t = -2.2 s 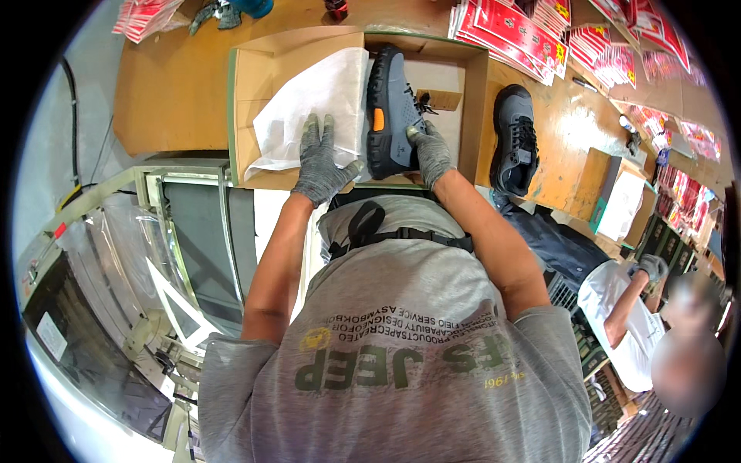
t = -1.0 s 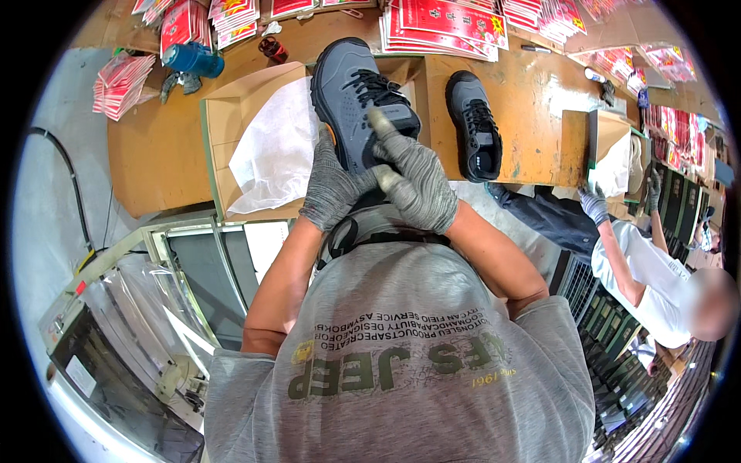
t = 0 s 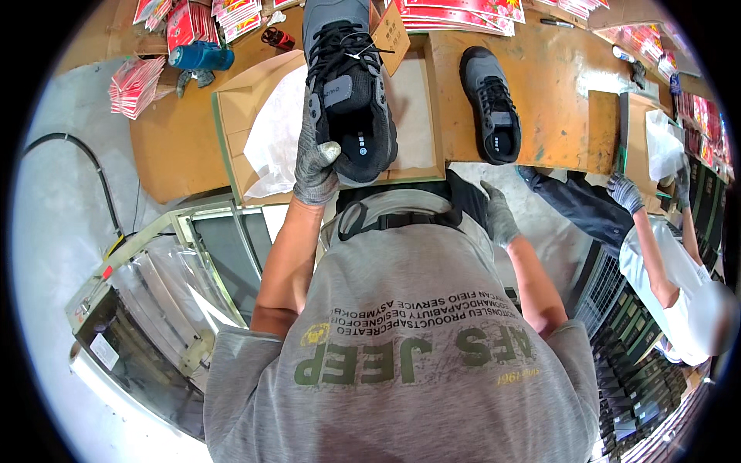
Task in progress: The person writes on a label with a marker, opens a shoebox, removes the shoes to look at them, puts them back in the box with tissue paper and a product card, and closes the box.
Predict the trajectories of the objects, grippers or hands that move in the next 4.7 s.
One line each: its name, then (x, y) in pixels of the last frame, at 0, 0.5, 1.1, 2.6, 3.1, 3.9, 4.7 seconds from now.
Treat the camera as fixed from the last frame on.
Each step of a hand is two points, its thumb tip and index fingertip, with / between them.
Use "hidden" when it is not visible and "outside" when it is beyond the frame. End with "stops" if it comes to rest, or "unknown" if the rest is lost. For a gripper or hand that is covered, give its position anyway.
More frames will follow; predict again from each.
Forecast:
gray hiking shoe with hang tag: (347, 83) (362, 99) (347, 111) (136, 114) (159, 128) (285, 62) (341, 120)
left hand: (340, 147)/(333, 88) (358, 163)/(337, 94) (349, 179)/(316, 110) (64, 267)/(36, 171) unknown
right hand: (478, 201)/(474, 193) (477, 189)/(475, 188) (492, 199)/(493, 195) unknown

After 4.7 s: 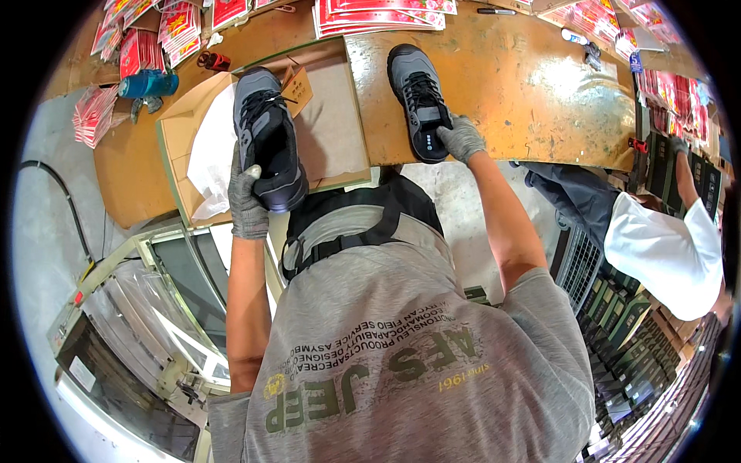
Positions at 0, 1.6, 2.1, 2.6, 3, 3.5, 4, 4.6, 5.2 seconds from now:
gray hiking shoe with hang tag: (267, 137) outside outside (259, 129) (276, 115) (280, 122) hidden hidden hidden
gray hiking shoe: (420, 102) (647, 27) hidden (484, 114) (458, 112) (434, 100) (249, 89) (324, 115) (318, 104)
white tissue paper: (213, 156) (213, 156) (213, 156) (213, 156) (213, 156) (207, 147) (208, 148) (207, 138) (192, 106)
left hand: (257, 169)/(253, 136) (294, 143)/outside (224, 162)/outside (261, 156)/(236, 135) (297, 137)/(264, 127) (233, 149)/(220, 160) (284, 133)/(279, 119) (287, 127)/(249, 101) (285, 134)/(244, 104)
right hand: (439, 132)/(449, 113) (609, 181)/(661, 35) (680, 211)/(669, 57) (498, 151)/(456, 116) (487, 146)/(439, 124) (470, 163)/(468, 115) (297, 62)/(302, 36) (327, 79)/(323, 62) outside

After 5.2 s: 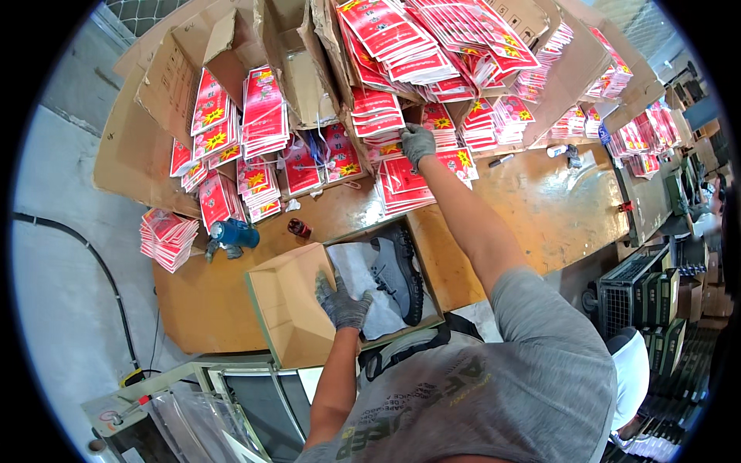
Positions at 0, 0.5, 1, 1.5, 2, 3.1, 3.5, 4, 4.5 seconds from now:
olive green shoebox: (342, 289) (342, 289) (342, 289) (342, 289) (342, 289) (389, 298) (382, 281) (374, 277) (393, 279)
red product card: hidden hidden (409, 139) (412, 233) (385, 273) hidden hidden hidden hidden
left hand: (368, 296)/(332, 270) (373, 277)/(347, 252) (391, 135)/(378, 134) (401, 202)/(399, 197) (361, 303)/(353, 297) (371, 358)/(362, 346) (367, 327)/(350, 321) (398, 290)/(394, 280) (348, 316)/(341, 320)
right hand: (402, 129)/(404, 127) (410, 126)/(407, 132) (420, 153)/(421, 155) (434, 280)/(430, 277) (420, 304)/(421, 294) (451, 261)/(434, 274) (420, 273)/(422, 268) (377, 257)/(387, 252) (427, 286)/(437, 268)

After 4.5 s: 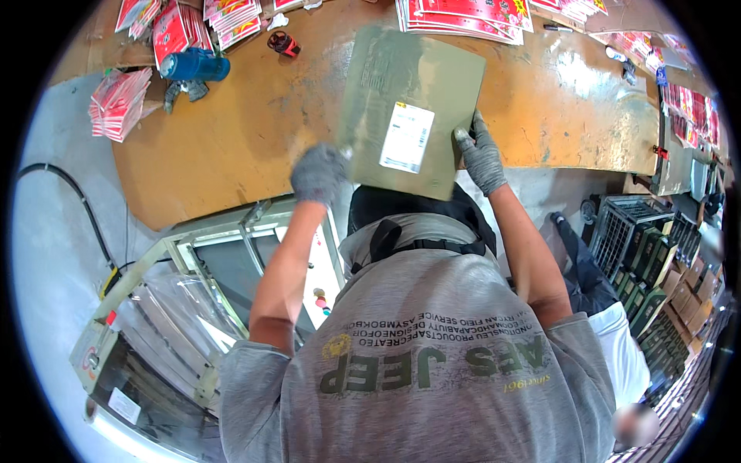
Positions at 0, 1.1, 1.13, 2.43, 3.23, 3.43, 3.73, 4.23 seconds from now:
olive green shoebox: (411, 113) (406, 111) (406, 111) (402, 122) (400, 121) stops
red and black stamp tool: (284, 45) (393, 164) (398, 165) (255, 65) stops
left hand: (343, 155)/(332, 161) (390, 158)/(404, 155) (391, 156)/(407, 155) (274, 65)/(256, 58) (360, 171)/(352, 164) (359, 174)/(349, 165) (358, 171)/(349, 162) (294, 124)/(301, 123)
right hand: (456, 131)/(469, 113) (397, 195)/(403, 159) (399, 188)/(407, 154) (471, 155)/(474, 156) (463, 152)/(463, 149) (461, 151)/(459, 149) (471, 151)/(449, 144) (513, 146)/(459, 136)

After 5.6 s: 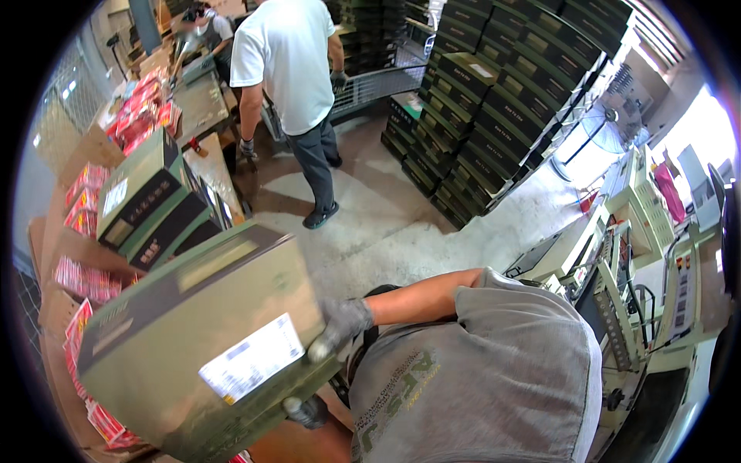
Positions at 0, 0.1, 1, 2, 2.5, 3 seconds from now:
olive green shoebox: (203, 341) (214, 306) (452, 40) hidden hidden hidden
left hand: (286, 403)/(261, 385) (309, 376)/(275, 356) (360, 303)/(341, 309) (404, 348)/(390, 361) (384, 362)/(376, 372) (369, 385)/(360, 391)
right hand: (322, 361)/(275, 318) (333, 304)/(299, 276) (476, 47)/(473, 50) (407, 191)/(399, 187) (290, 238)/(273, 235) (104, 152)/(96, 113)

